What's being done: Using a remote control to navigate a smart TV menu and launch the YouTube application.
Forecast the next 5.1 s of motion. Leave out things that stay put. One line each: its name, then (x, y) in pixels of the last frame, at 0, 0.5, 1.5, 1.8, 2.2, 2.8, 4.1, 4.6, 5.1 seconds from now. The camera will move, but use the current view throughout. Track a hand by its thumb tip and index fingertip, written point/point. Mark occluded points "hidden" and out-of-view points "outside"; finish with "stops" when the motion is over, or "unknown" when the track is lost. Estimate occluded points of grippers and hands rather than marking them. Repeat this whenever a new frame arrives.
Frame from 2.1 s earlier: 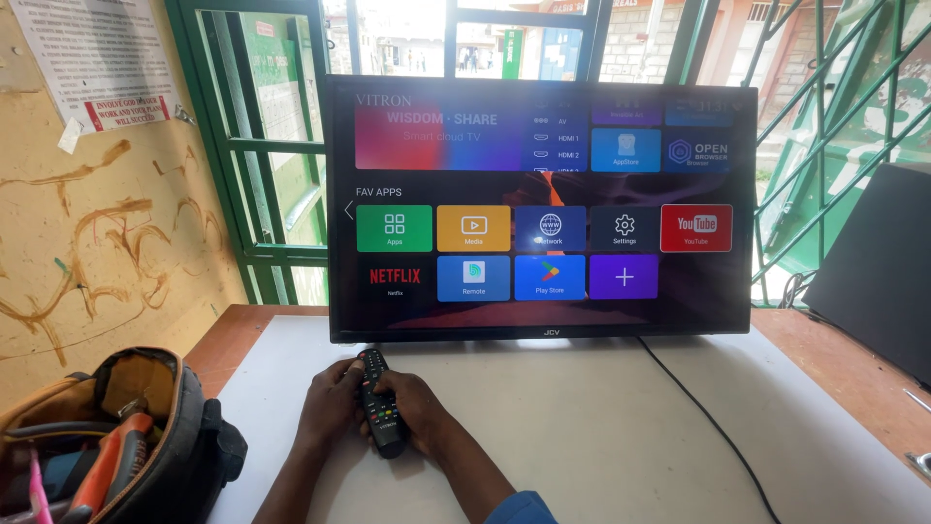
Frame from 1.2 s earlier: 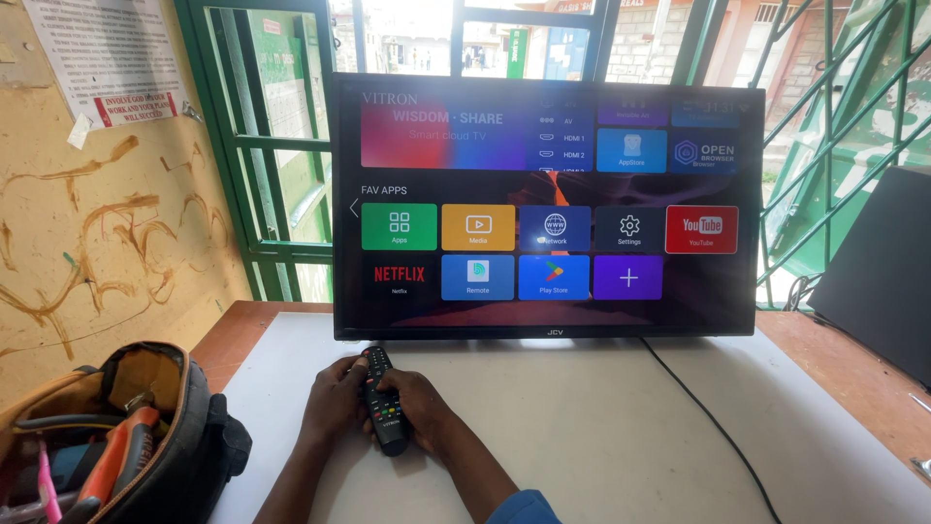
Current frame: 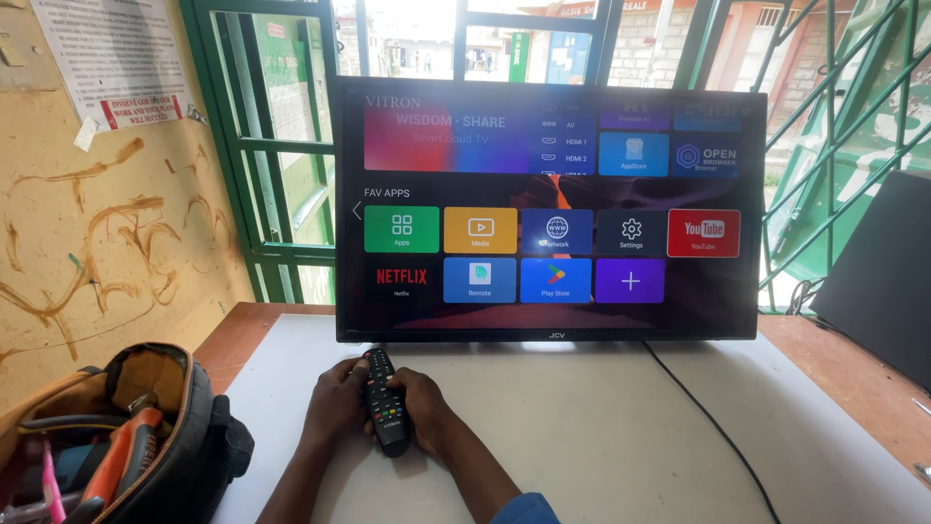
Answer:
right hand: (390, 382)/(367, 401) (390, 382)/(370, 398) (391, 385)/(372, 396) (390, 383)/(371, 398) (376, 395)/(374, 397) stops

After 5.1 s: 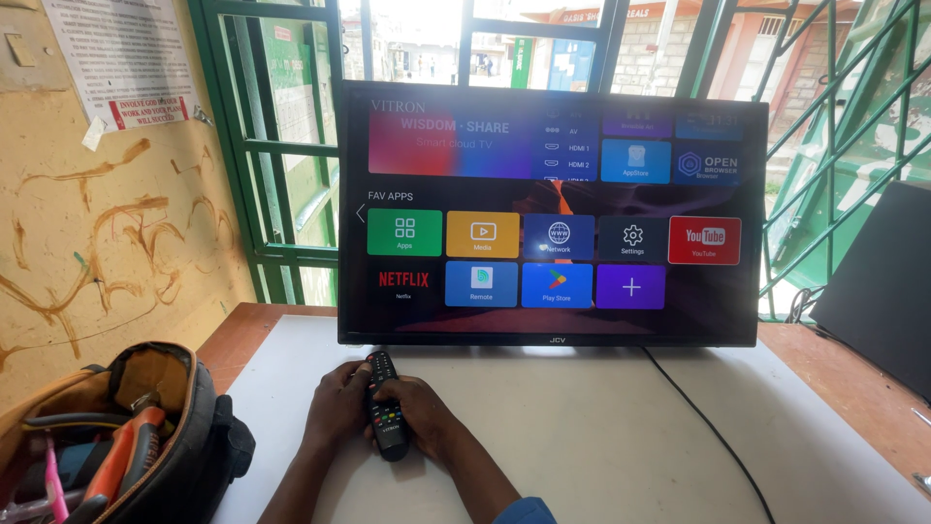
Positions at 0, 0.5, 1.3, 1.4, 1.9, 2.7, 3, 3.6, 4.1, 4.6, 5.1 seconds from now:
left hand: (365, 366)/(376, 365) (364, 365)/(376, 368) (366, 364)/(378, 366) (366, 363)/(379, 372) (366, 365)/(378, 382) stops

